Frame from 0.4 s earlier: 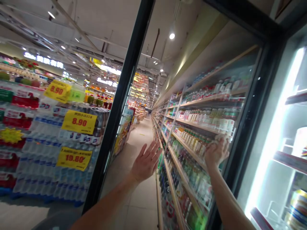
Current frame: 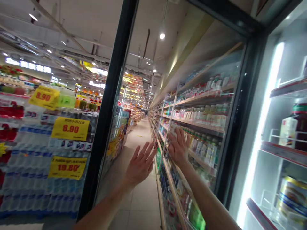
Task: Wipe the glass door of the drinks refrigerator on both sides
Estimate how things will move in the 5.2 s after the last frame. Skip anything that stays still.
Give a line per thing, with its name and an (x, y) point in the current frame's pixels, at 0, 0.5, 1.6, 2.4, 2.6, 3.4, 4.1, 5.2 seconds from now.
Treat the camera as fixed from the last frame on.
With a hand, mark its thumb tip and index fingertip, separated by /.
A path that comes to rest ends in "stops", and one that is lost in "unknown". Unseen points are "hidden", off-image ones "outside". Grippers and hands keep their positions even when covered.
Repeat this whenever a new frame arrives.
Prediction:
crumpled white cloth: (175, 138) (203, 125) (197, 121) (189, 118) (225, 122) (170, 114) (178, 111) (155, 93)
left hand: (153, 160)/(157, 150) (154, 161)/(158, 149) (153, 160)/(157, 149) (139, 143)/(143, 131) (139, 143)/(142, 131) (139, 142)/(141, 131) (137, 142)/(141, 131) (123, 127)/(124, 111)
right hand: (174, 142)/(172, 132) (196, 134)/(198, 124) (188, 129)/(190, 119) (184, 127)/(185, 117) (217, 122)/(224, 115) (171, 123)/(167, 114) (175, 119)/(173, 110) (150, 107)/(145, 97)

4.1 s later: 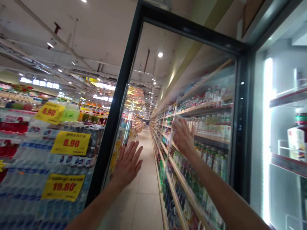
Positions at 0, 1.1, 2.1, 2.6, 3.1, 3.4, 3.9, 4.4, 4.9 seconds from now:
crumpled white cloth: (179, 124) (156, 107) (211, 113) (231, 128) (231, 135) (182, 135) (195, 142) (191, 144) (192, 158)
left hand: (140, 159)/(143, 147) (125, 143)/(126, 128) (146, 118)/(144, 105) (149, 119)/(146, 105) (150, 120)/(146, 106) (150, 122)/(147, 109) (156, 131)/(151, 117) (155, 135)/(152, 122) (162, 158)/(162, 142)
right hand: (177, 133)/(174, 123) (152, 121)/(147, 111) (200, 117)/(203, 108) (224, 126)/(227, 118) (220, 134)/(224, 126) (183, 142)/(180, 132) (193, 149)/(192, 139) (186, 153)/(185, 142) (188, 168)/(187, 156)

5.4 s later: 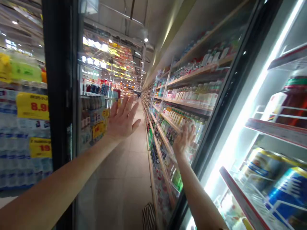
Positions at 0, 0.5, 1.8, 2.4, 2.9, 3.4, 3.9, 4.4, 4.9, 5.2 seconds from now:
crumpled white cloth: (189, 132) (179, 124) (175, 123) (195, 121) (199, 121) (171, 119) (176, 115) (178, 114) (168, 113) (202, 110)
left hand: (139, 120)/(139, 103) (140, 120)/(139, 103) (135, 118)/(139, 105) stops
right hand: (180, 134)/(184, 126) (168, 132)/(171, 122) (170, 131)/(170, 122) (186, 126)/(191, 117) (191, 125)/(195, 117) (167, 128)/(165, 119) (173, 125)/(173, 116) (175, 123)/(177, 113) (166, 123)/(167, 112) (196, 113)/(204, 104)

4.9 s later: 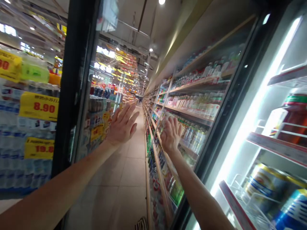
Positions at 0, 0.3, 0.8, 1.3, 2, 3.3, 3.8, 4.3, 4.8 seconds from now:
crumpled white cloth: (169, 122) (204, 120) (189, 114) (180, 108) (164, 103) (134, 122) (125, 98) (123, 78) (117, 59)
left hand: (135, 124)/(141, 112) (135, 124)/(140, 112) (135, 124)/(140, 112) (135, 124)/(140, 113) (157, 119)/(158, 102) (137, 135)/(141, 123) (133, 110)/(133, 96) (135, 91)/(132, 75) (132, 73)/(129, 55)
right hand: (167, 131)/(169, 120) (197, 123)/(206, 114) (183, 122)/(188, 111) (180, 115)/(183, 103) (167, 111)/(170, 95) (169, 115)/(175, 105) stops

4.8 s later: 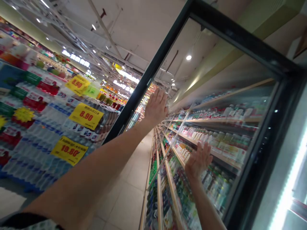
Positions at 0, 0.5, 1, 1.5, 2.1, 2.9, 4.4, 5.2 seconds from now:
crumpled white cloth: (161, 99) (176, 100) (185, 108) (192, 126) (190, 134) (164, 121) (173, 150) (158, 131)
left hand: (169, 109)/(170, 97) (181, 113)/(184, 102) (187, 118)/(191, 107) (191, 133)/(198, 122) (190, 141)/(196, 130) (165, 131)/(171, 120) (170, 151)/(180, 144) (157, 143)/(164, 133)
right hand: (194, 152)/(200, 142) (193, 152)/(200, 142) (193, 152)/(199, 142) (191, 151)/(199, 142) (191, 142)/(199, 133) (190, 141)/(197, 132) stops

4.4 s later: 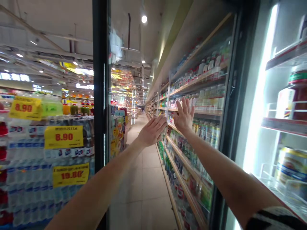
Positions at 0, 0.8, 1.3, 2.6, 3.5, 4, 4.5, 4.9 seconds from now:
crumpled white cloth: (161, 128) (139, 119) (138, 143) (134, 120) (154, 140) (160, 129) (171, 129) (162, 118)
left hand: (159, 130)/(165, 120) (143, 129)/(145, 117) (140, 147)/(143, 135) (142, 128)/(141, 115) (152, 144)/(159, 134) (160, 134)/(165, 122) (171, 135)/(178, 126) (161, 123)/(165, 108)
right hand: (174, 113)/(176, 101) (175, 112)/(176, 102) (175, 113)/(177, 102) (177, 113)/(177, 103) (178, 114)/(176, 104) (181, 114)/(181, 102) stops

